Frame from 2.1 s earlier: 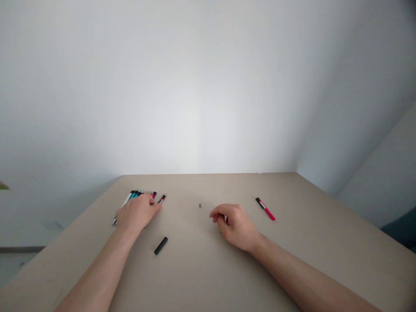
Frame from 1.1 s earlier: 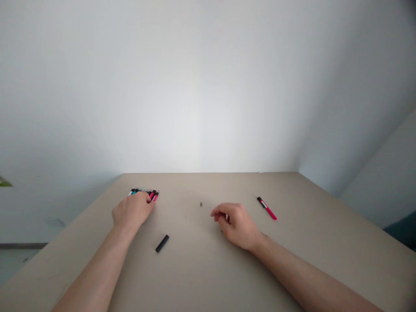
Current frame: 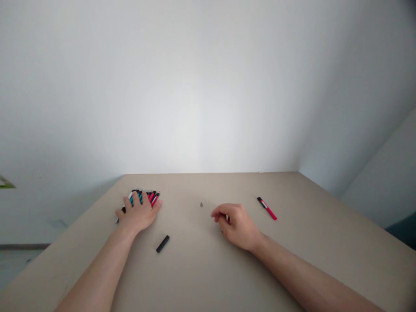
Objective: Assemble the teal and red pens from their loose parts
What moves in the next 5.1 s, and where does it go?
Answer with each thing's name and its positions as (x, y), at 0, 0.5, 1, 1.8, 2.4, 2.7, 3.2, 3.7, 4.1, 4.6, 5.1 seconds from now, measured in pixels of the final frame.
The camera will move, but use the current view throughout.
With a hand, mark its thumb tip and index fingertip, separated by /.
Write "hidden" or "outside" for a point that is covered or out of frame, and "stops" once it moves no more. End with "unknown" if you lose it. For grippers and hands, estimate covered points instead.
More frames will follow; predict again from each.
assembled red pen: (153, 204) (154, 203) (153, 203) (144, 209) stops
red pen barrel: (267, 208) (267, 208) (267, 208) (247, 208) (233, 207) (214, 213) (203, 224) (198, 211) (180, 193) (185, 195) (196, 207)
short black grip sleeve: (162, 244) (162, 244) (162, 244) (162, 244) (164, 243) (172, 242) (186, 239) stops
thin white ink refill: hidden hidden hidden (256, 238) (256, 238) hidden hidden hidden hidden (257, 240) (225, 208)
left hand: (158, 198)/(143, 193) (156, 199)/(144, 193) (153, 199)/(146, 193) (179, 218)/(176, 220) (175, 239)/(168, 240) (193, 237)/(189, 240) (197, 227)/(199, 223) (191, 212)/(190, 212) (185, 201)/(185, 200) (187, 205)/(188, 207) (193, 212)/(193, 215)
right hand: (224, 219)/(212, 220) (224, 219)/(212, 221) (231, 206)/(222, 206) (257, 207)/(250, 203) (236, 208)/(232, 200) (217, 216)/(211, 209) (206, 226)/(201, 221) (223, 204)/(217, 206) (223, 222)/(215, 225) (242, 224)/(243, 229) (228, 209)/(228, 213)

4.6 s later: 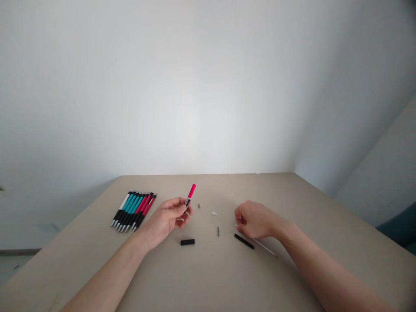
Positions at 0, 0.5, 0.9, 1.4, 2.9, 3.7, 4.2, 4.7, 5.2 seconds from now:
red pen barrel: (189, 198) (200, 210) (203, 215) (203, 217) (202, 217) (202, 216) (203, 216) (199, 213) (193, 204)
thin white ink refill: (258, 241) (227, 210) (223, 210) (220, 213) (229, 211) (221, 205) (216, 206) (211, 200) (192, 183)
small white plastic piece: (214, 213) (214, 213) (214, 213) (217, 213) (224, 209) (218, 205) (215, 207) hidden hidden
left hand: (190, 208)/(190, 209) (196, 215)/(195, 217) (198, 219)/(198, 222) (197, 219)/(196, 222) (200, 221)/(198, 223) (201, 220)/(198, 223) (201, 221)/(197, 224) (200, 219)/(198, 222) (196, 211)/(194, 214)
right hand: (243, 225)/(244, 230) (230, 211)/(229, 215) (225, 209)/(222, 211) (219, 216)/(219, 218) (222, 209)/(211, 209) (223, 207)/(210, 201) (226, 208)/(209, 198) (229, 208)/(208, 203) (222, 239)/(216, 229)

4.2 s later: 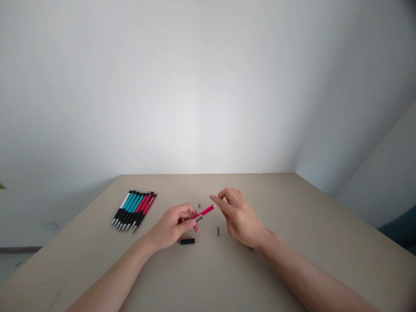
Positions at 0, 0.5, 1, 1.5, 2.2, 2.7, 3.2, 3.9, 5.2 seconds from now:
red pen barrel: (202, 215) (198, 213) (191, 203) (194, 206) (195, 210) (195, 211) (194, 211) (191, 208) (192, 207)
thin white ink refill: (215, 205) (210, 199) (191, 182) (199, 187) (208, 198) (211, 201) (211, 201) (208, 202) (205, 197)
small metal spring: (218, 231) (218, 231) (218, 231) (219, 230) (217, 204) (223, 197) (225, 196) (224, 200) (211, 194)
left hand: (199, 221)/(196, 223) (198, 218)/(197, 221) (195, 211)/(193, 213) (196, 214)/(193, 217) (192, 217)/(192, 222) (190, 217)/(192, 221) (190, 216)/(192, 221) (185, 212)/(189, 214) (189, 212)/(191, 216)
right hand: (225, 207)/(208, 198) (227, 208)/(207, 203) (220, 239)/(215, 229) (221, 237)/(214, 232) (220, 211)/(213, 199) (226, 203)/(224, 191) (230, 200)/(224, 194) (232, 200)/(227, 197) (223, 209)/(219, 200)

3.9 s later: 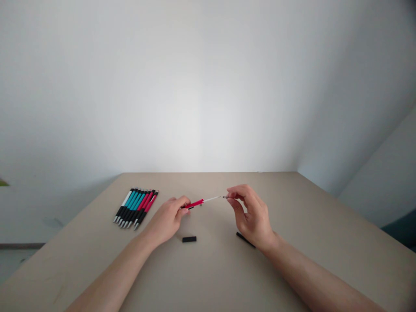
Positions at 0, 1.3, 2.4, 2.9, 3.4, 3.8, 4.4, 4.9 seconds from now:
red pen barrel: (192, 205) (193, 204) (188, 200) (187, 201) (186, 208) (185, 210) (187, 215) (189, 219)
short black grip sleeve: (189, 239) (189, 239) (209, 220) stops
long black pen tube: (246, 240) (246, 240) (246, 240) (246, 240) (230, 212) (227, 200) (226, 204) (213, 212)
thin white ink refill: (209, 199) (206, 194) (186, 182) (186, 180) (189, 188) (198, 205) (202, 212) (202, 217)
small metal spring: (226, 197) (212, 191) (185, 175) (185, 174) (190, 181) (204, 202) (210, 209) hidden
left hand: (186, 209)/(189, 211) (189, 210)/(192, 214) (193, 206)/(191, 206) (192, 205)/(189, 205) (191, 205)/(193, 205) (195, 209)/(198, 214) (199, 214)/(197, 227) (201, 219)/(201, 227)
right hand: (234, 198)/(228, 194) (224, 207)/(220, 197) (215, 225)/(213, 229) (233, 227)/(236, 228) (227, 215)/(226, 216) (227, 202)/(222, 203) (226, 207)/(221, 208) (214, 217)/(211, 215)

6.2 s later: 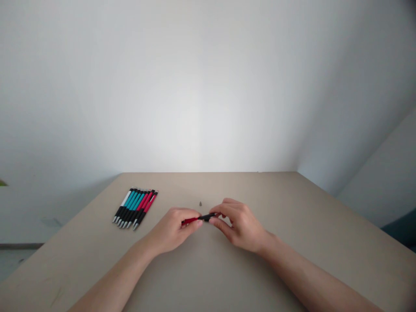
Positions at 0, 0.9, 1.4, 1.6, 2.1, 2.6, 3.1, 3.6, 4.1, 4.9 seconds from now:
left hand: (201, 221)/(192, 233) (201, 223)/(201, 227) (202, 221)/(200, 228) (201, 218)/(199, 228) (202, 222)/(199, 232) (202, 225)/(197, 231) (202, 226)/(197, 230) (202, 227)/(197, 232) (202, 226)/(198, 231) (201, 226)/(199, 225)
right hand: (213, 220)/(210, 217) (214, 220)/(211, 221) (211, 219)/(210, 223) (213, 220)/(209, 220) (211, 222)/(214, 229) (212, 222)/(214, 229) (211, 221)/(217, 231) (210, 223)/(217, 233) (209, 219)/(211, 227) (210, 224)/(215, 231)

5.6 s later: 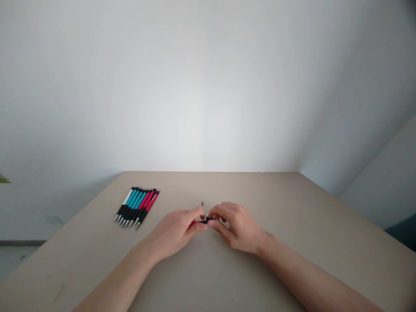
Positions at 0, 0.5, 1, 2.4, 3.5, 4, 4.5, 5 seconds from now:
red pen barrel: (194, 223) (195, 225) (195, 222) hidden hidden (192, 220) (187, 215) hidden
short black grip sleeve: (209, 218) (209, 218) (209, 218) (216, 212) (215, 209) (210, 213) (200, 206) (194, 202)
long black pen tube: (206, 222) (206, 223) (206, 222) (201, 208) (207, 213) (202, 216) (197, 207) (191, 204)
thin white ink refill: hidden hidden hidden (206, 205) hidden hidden (206, 202) (199, 197)
left hand: (205, 225)/(203, 228) (205, 227)/(198, 234) (203, 222)/(199, 233) (196, 208)/(191, 223) (200, 214)/(195, 227) (205, 221)/(204, 224) (197, 209)/(197, 217) (191, 203)/(193, 212)
right hand: (211, 223)/(212, 224) (211, 224)/(220, 234) (211, 222)/(222, 233) (221, 215)/(212, 211) (217, 210)/(216, 208) (212, 215)/(211, 214) (213, 226)/(204, 207) (205, 234)/(198, 211)

